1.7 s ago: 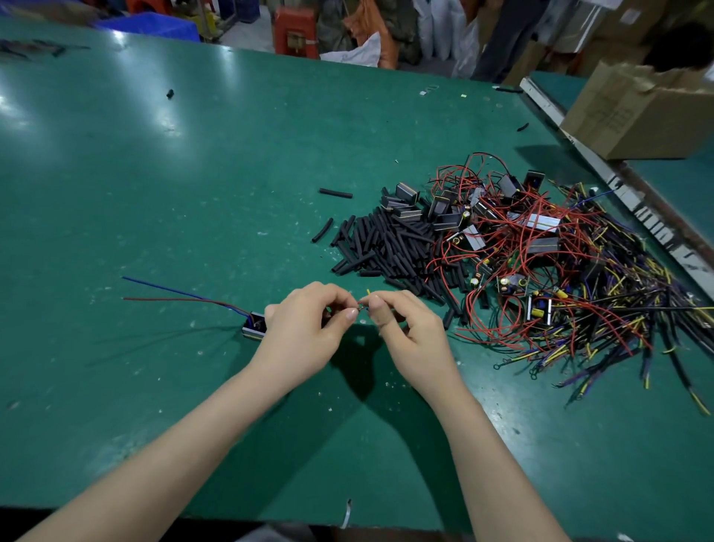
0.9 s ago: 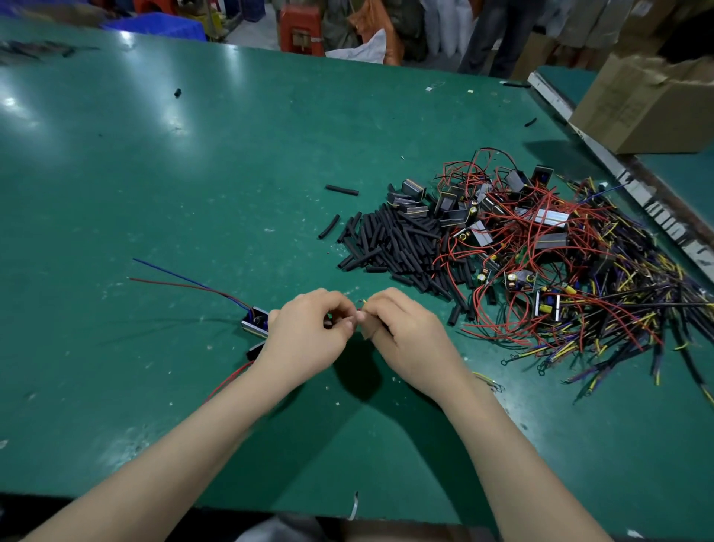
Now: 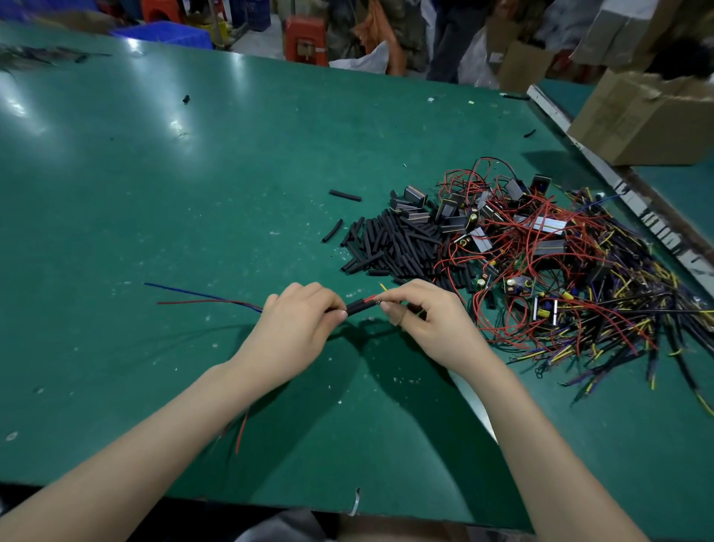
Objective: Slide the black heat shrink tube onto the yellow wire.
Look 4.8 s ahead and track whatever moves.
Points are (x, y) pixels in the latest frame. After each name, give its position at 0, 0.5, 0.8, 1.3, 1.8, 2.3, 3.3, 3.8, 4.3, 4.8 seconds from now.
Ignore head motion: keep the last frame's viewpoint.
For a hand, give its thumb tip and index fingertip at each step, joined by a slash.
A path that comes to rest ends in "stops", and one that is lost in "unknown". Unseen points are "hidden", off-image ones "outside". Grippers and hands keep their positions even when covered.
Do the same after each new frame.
two-module assembly with sleeved black cable: (355, 307) (355, 304) (348, 306) (349, 297) (333, 314) (335, 324) (359, 313) (363, 314) (355, 309) (358, 299)
left hand: (344, 305)/(342, 307) (351, 305)/(353, 305) (345, 318)/(346, 310) (347, 302)/(348, 300) (349, 316)/(347, 314) (353, 323)/(351, 323) (358, 303)/(354, 315) (362, 301)/(356, 313) (377, 305)/(375, 310) (373, 296)/(372, 297)
right hand: (384, 304)/(374, 300) (379, 299)/(368, 297) (377, 297)/(371, 294) (369, 300)/(360, 290) (353, 315)/(350, 325) (354, 325)/(357, 340) (368, 313)/(365, 323) (380, 311)/(382, 280) (386, 299)/(397, 272) (382, 293)/(389, 277)

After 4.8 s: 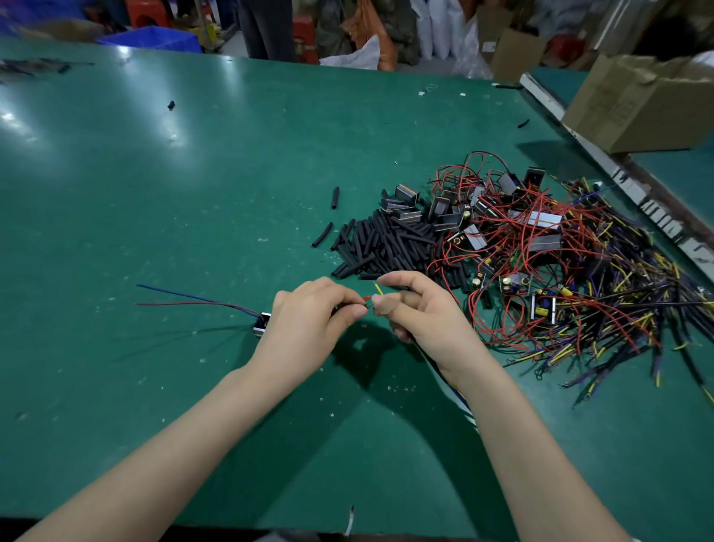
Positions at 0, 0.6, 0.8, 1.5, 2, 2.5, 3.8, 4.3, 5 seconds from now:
two-module assembly with sleeved black cable: (348, 306) (357, 308) (354, 304) (353, 308) (339, 318) (340, 320) (345, 309) (346, 317) (347, 309)
left hand: (363, 303)/(363, 303) (366, 316)/(366, 305) (363, 310)/(365, 302) (367, 315)/(364, 307) (365, 321)/(363, 315) (367, 324)/(368, 316) (337, 301)/(340, 305) (339, 309)/(345, 310) (352, 296)/(362, 301)
right hand: (372, 299)/(379, 282) (376, 296)/(380, 281) (372, 293)/(378, 278) (371, 301)/(377, 280) (367, 311)/(371, 293) (376, 306)/(376, 289) (375, 290)/(368, 302) stops

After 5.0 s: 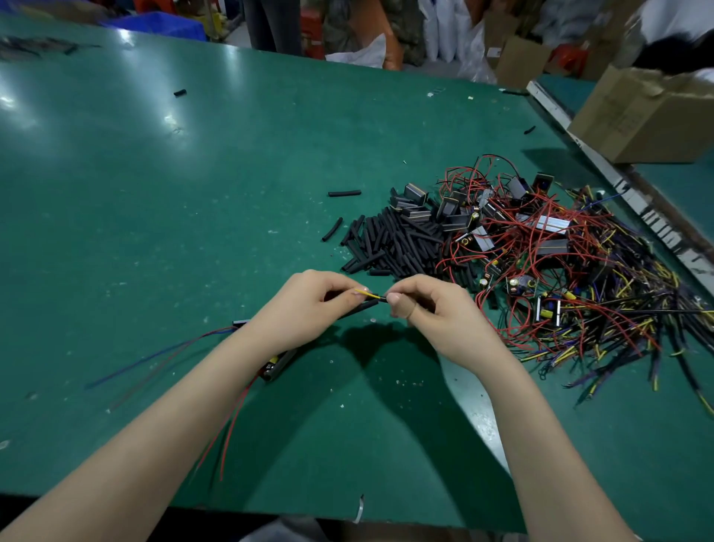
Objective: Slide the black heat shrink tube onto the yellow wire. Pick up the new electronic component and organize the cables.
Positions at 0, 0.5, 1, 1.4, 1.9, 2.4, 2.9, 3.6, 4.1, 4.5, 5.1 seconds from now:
two-module assembly with sleeved black cable: (359, 304) (310, 224) (246, 202) (254, 204) stops
pile of black heat shrink tubes: (393, 242) (393, 242) (393, 242) (393, 242) (393, 242) (393, 242) (393, 242) (398, 222) (399, 233) (416, 264) (413, 280)
black heat shrink tube: (345, 193) (345, 193) (345, 193) (345, 193) (345, 193) (345, 193) (345, 193) (353, 167) (373, 209) hidden hidden
left hand: (365, 291)/(375, 296) (301, 233)/(310, 253) (291, 230)/(257, 198) (271, 223)/(258, 206) (358, 223)/(360, 206) (409, 264)/(409, 239) (383, 254)/(390, 241) (351, 178)/(346, 164) (361, 204)/(370, 200) (400, 225)/(400, 232) (381, 242)/(384, 241)
right hand: (387, 297)/(386, 299) (368, 253)/(365, 237) (348, 296)/(346, 274) (351, 293)/(352, 271) (381, 284)/(379, 263) (522, 257)/(529, 247) (512, 260)/(528, 251) (418, 252)/(425, 241) (422, 261)/(434, 243) (433, 258)/(440, 241) (438, 246)/(433, 236)

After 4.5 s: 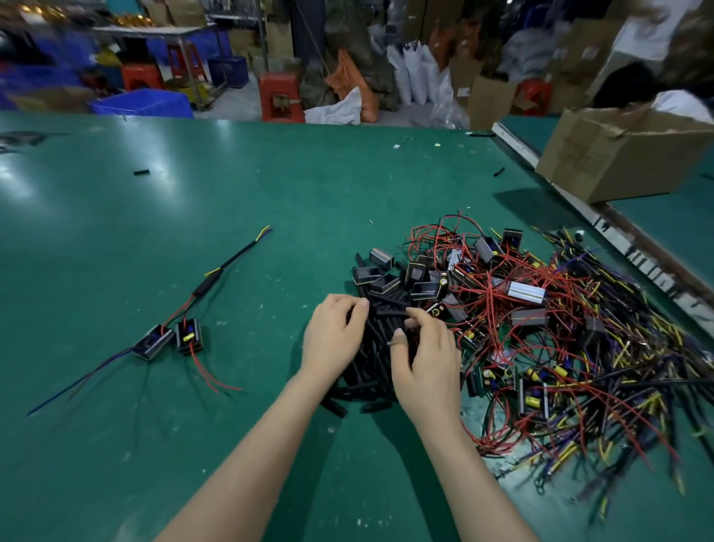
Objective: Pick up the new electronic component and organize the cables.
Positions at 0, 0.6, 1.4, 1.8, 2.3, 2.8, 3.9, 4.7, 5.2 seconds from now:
pile of black heat shrink tubes: (376, 352) (365, 390) (387, 375) (369, 373) (380, 360) stops
small dark module casing: (382, 258) (382, 258) (378, 253) (317, 268) (336, 245) hidden (369, 236) stops
small dark module casing: (367, 275) (367, 275) (366, 277) (359, 271) (350, 264) (341, 257) (349, 262) stops
left hand: (362, 298)/(366, 302) (335, 328)/(340, 324) (416, 400)/(409, 343) (343, 338)/(334, 313) (350, 337)/(343, 318) (348, 338)/(342, 314) (338, 331)/(336, 315) (354, 338)/(360, 317) (456, 346)/(480, 339)
right hand: (400, 336)/(406, 314) (403, 323)/(396, 310) (371, 282)/(368, 280) (326, 270)/(318, 262) (345, 246)/(337, 241) (347, 255)/(341, 255) (426, 224)/(424, 215) (511, 315)/(530, 323) (528, 388)/(564, 387)

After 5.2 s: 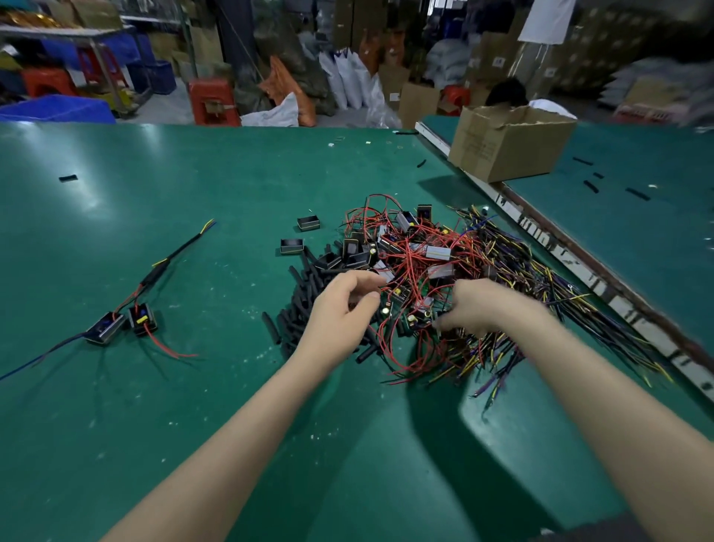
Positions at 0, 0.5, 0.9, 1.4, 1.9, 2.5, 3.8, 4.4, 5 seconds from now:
linked module pair with red wires: (430, 315) (439, 314) (455, 294) (350, 267) (274, 316) (242, 394) (248, 400) stops
small dark module casing: hidden hidden hidden hidden hidden hidden (342, 265) (325, 255) (332, 281)
left hand: (375, 292)/(389, 280) (416, 309)/(426, 293) (444, 264)/(450, 265) (372, 211)/(375, 258) (299, 328)/(302, 325) (313, 303)/(318, 304) (342, 264)/(336, 264) (336, 269)/(323, 237) (341, 294)/(346, 259)
right hand: (438, 324)/(464, 320) (426, 319)/(455, 328) (441, 304)/(463, 257) (381, 304)/(425, 258) (433, 241)/(440, 233) (322, 302)/(314, 271) (347, 288)/(351, 274) (355, 286)/(360, 271) (365, 300)/(354, 280)

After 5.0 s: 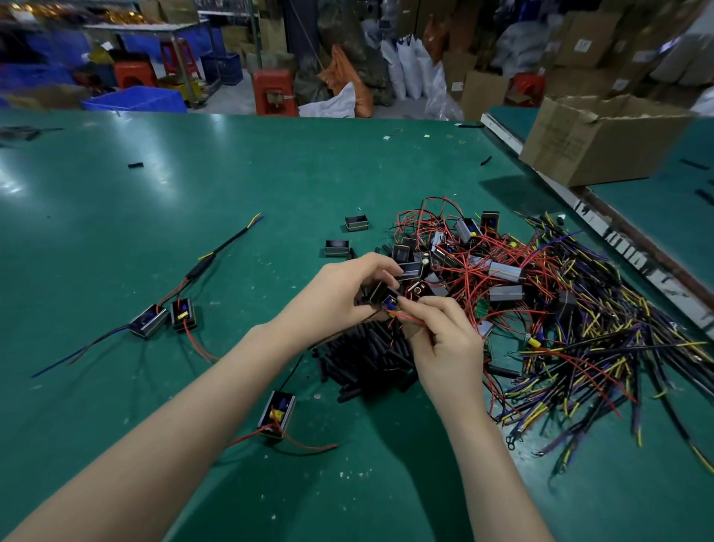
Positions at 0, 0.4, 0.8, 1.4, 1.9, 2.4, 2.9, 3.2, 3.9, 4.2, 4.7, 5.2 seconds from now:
linked module pair with red wires: (277, 415) (277, 414) (278, 413) (276, 413) (275, 413) (277, 413) (277, 413) (281, 421) (285, 426) (289, 428) (284, 425) (284, 426)
small dark module casing: (379, 294) (377, 298) (381, 299) (384, 312) (386, 323) (379, 320) (359, 292) (380, 308) (388, 303) (391, 313) (378, 331) (371, 327)
left hand: (387, 310)/(397, 271) (387, 317)/(395, 277) (388, 320)/(398, 279) (381, 332)/(403, 295) (382, 345)/(400, 308) (379, 338)/(378, 297) (365, 310)/(360, 278) (382, 327)/(380, 294) (393, 320)/(386, 285) (399, 329)/(395, 293) (394, 351)/(395, 315) (388, 351)/(390, 313)
right hand: (415, 319)/(405, 296) (400, 316)/(400, 315) (405, 318)/(401, 308) (395, 325)/(401, 295) (402, 345)/(387, 317) (395, 324)/(393, 295) (450, 294)/(415, 289) (403, 304)/(387, 295) (402, 314)/(392, 287) (394, 316)/(390, 295) (383, 342)/(386, 320) (377, 331)/(378, 314)

